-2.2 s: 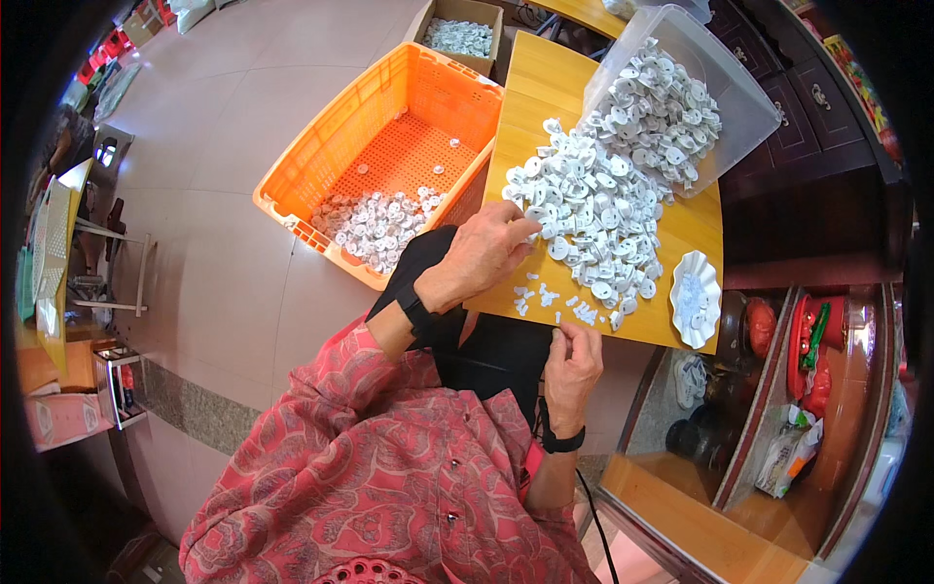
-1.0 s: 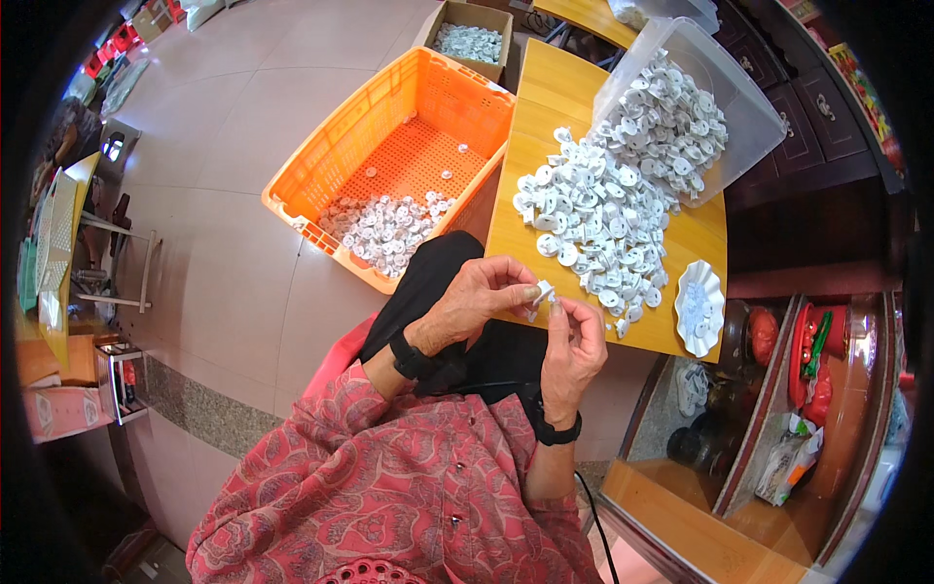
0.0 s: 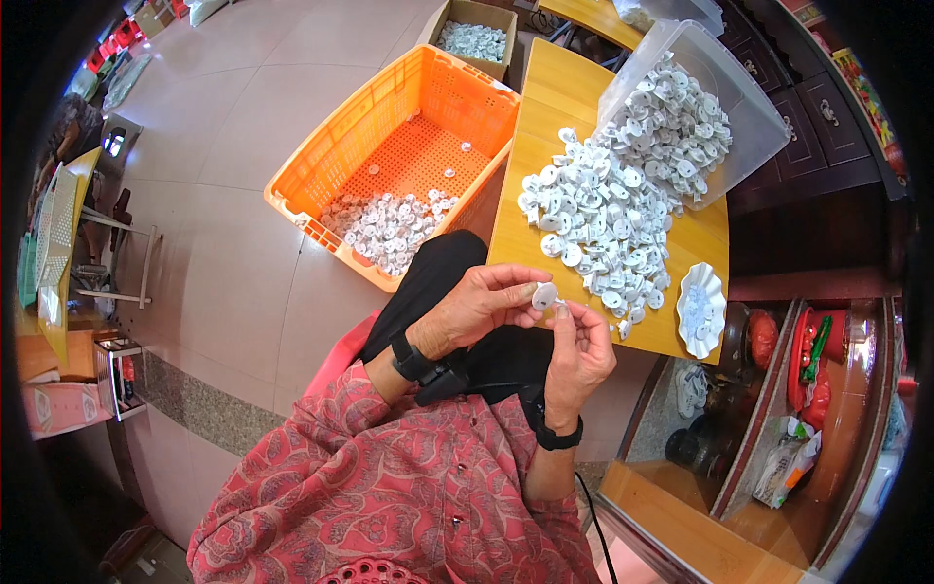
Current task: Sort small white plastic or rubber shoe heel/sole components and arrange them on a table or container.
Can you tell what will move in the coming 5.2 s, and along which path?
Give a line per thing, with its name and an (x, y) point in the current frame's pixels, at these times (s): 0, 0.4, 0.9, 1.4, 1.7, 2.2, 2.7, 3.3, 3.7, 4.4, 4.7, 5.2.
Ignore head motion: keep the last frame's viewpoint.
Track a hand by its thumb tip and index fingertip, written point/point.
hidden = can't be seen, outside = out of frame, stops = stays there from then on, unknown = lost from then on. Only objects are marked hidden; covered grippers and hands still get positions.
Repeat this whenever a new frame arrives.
left hand: (530, 289)/(545, 279) (527, 291)/(545, 282) (530, 297)/(547, 282) (533, 302)/(547, 282) (533, 304)/(547, 286) (534, 303)/(544, 285) (535, 304)/(548, 289) (535, 309)/(547, 290) stops

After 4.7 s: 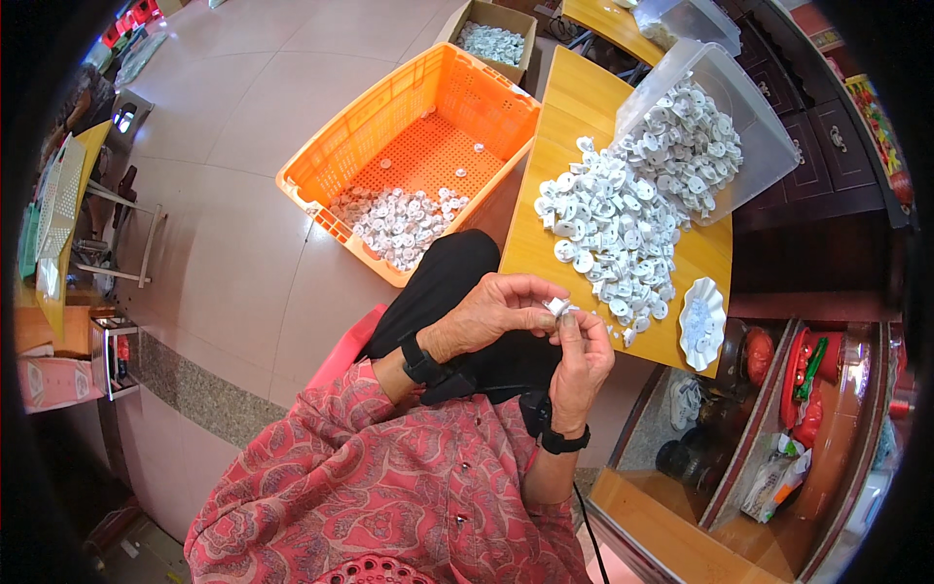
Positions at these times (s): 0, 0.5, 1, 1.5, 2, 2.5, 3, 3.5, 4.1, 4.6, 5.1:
white round plastic piece: (559, 308) (556, 309) (500, 242) hidden hidden hidden hidden hidden hidden hidden hidden
white round plastic piece: hidden hidden hidden hidden hidden hidden hidden hidden (551, 228) (562, 283) (563, 306)
left hand: (548, 317)/(562, 295) (550, 318)/(563, 298) (500, 249)/(501, 234) (433, 210)/(418, 200) (430, 209)/(417, 201) (435, 217)/(420, 207) (515, 244)/(514, 232) (535, 233)/(534, 219) (544, 239)/(547, 219) (552, 287)/(561, 267) (549, 311)/(566, 291)
right hand: (570, 315)/(565, 317) (567, 314)/(564, 314) (569, 328)/(569, 327) (533, 360)/(540, 348) (517, 371)/(521, 363) (530, 362)/(533, 356) (572, 333)/(577, 326) (544, 335)/(551, 320) (550, 330)/(554, 326) (579, 323)/(579, 315) (573, 318)/(574, 315)

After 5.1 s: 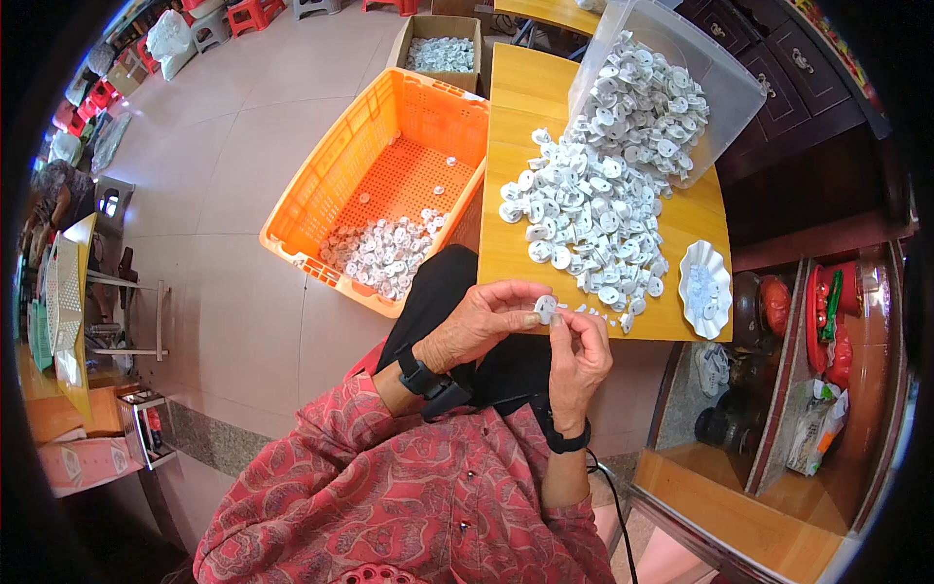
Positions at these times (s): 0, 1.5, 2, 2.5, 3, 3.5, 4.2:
left hand: (532, 316)/(546, 292) (535, 320)/(549, 304) (529, 304)/(543, 289) (396, 219)/(392, 215) (462, 249)/(460, 240) (513, 322)/(529, 309) (526, 282)/(533, 265)
right hand: (559, 318)/(560, 314) (554, 327)/(559, 331) (546, 311)/(545, 312) (571, 326)/(573, 324) (541, 307)/(544, 293) (546, 335)/(545, 317) (543, 341)/(548, 324)

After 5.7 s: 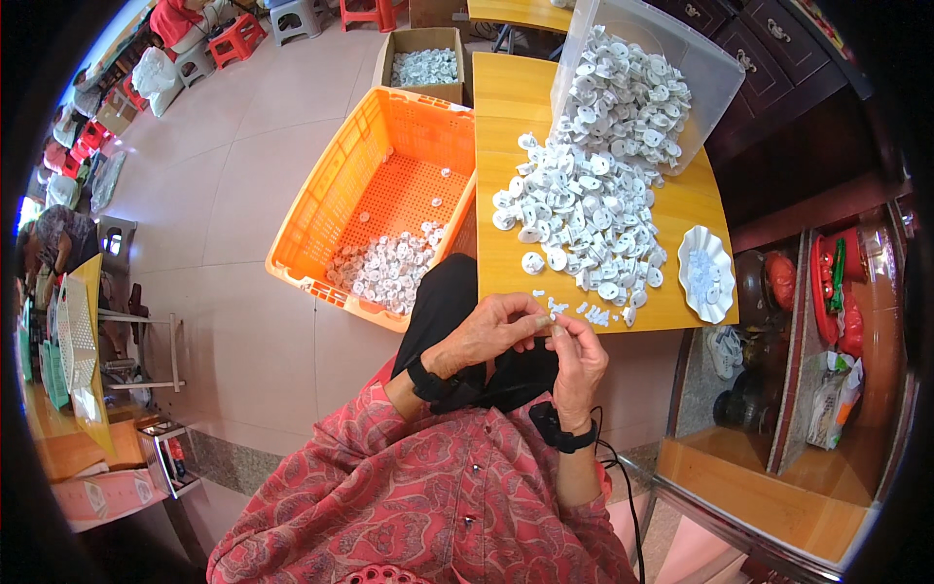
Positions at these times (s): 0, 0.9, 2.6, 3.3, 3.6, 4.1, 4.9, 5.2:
white round plastic piece: (533, 263) (539, 259) (530, 318) (529, 316) (532, 319) (530, 320) hidden hidden
left hand: (545, 319)/(545, 325) (534, 273)/(538, 255) (517, 307)/(536, 304) (520, 305)/(534, 303) (524, 310)/(534, 308) (524, 311)/(536, 310) (400, 243)/(402, 228) (488, 262)/(492, 254)
right hand: (555, 328)/(555, 319) (560, 326)/(556, 324) (541, 324)/(551, 327) (542, 323)/(548, 325) (540, 322)/(546, 326) (541, 319)/(543, 324) (553, 319)/(554, 304) (549, 310)/(548, 295)

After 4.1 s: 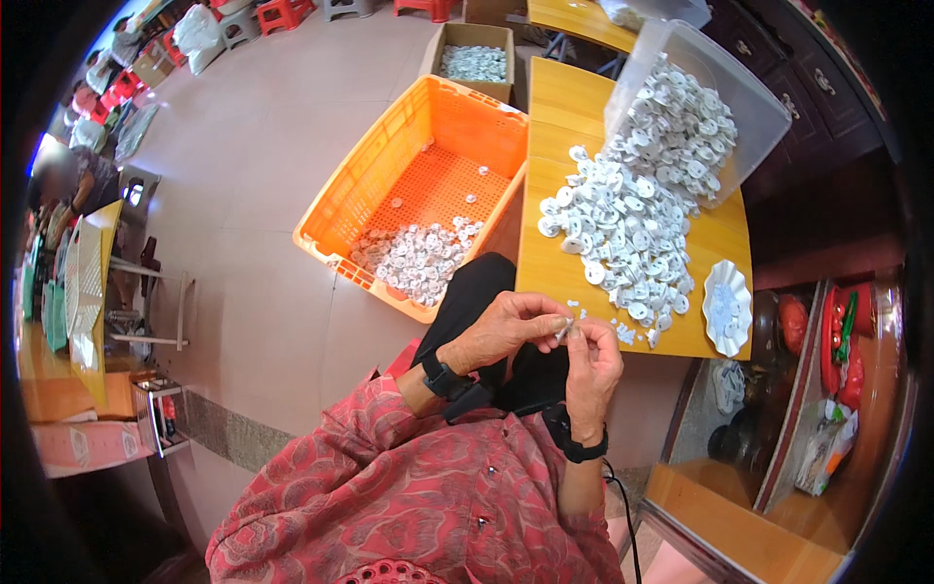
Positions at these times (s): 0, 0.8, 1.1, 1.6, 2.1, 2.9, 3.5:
left hand: (560, 319)/(570, 319) (441, 234)/(443, 219) (527, 266)/(532, 259) (547, 332)/(555, 324) (546, 336)/(555, 327) (551, 314)/(556, 304) (585, 287)/(588, 270)
right hand: (575, 330)/(575, 334) (582, 331)/(585, 316) (578, 322)/(580, 307) (574, 342)/(575, 328) (574, 352)/(576, 332) (573, 345)/(577, 342) (593, 342)/(590, 338)

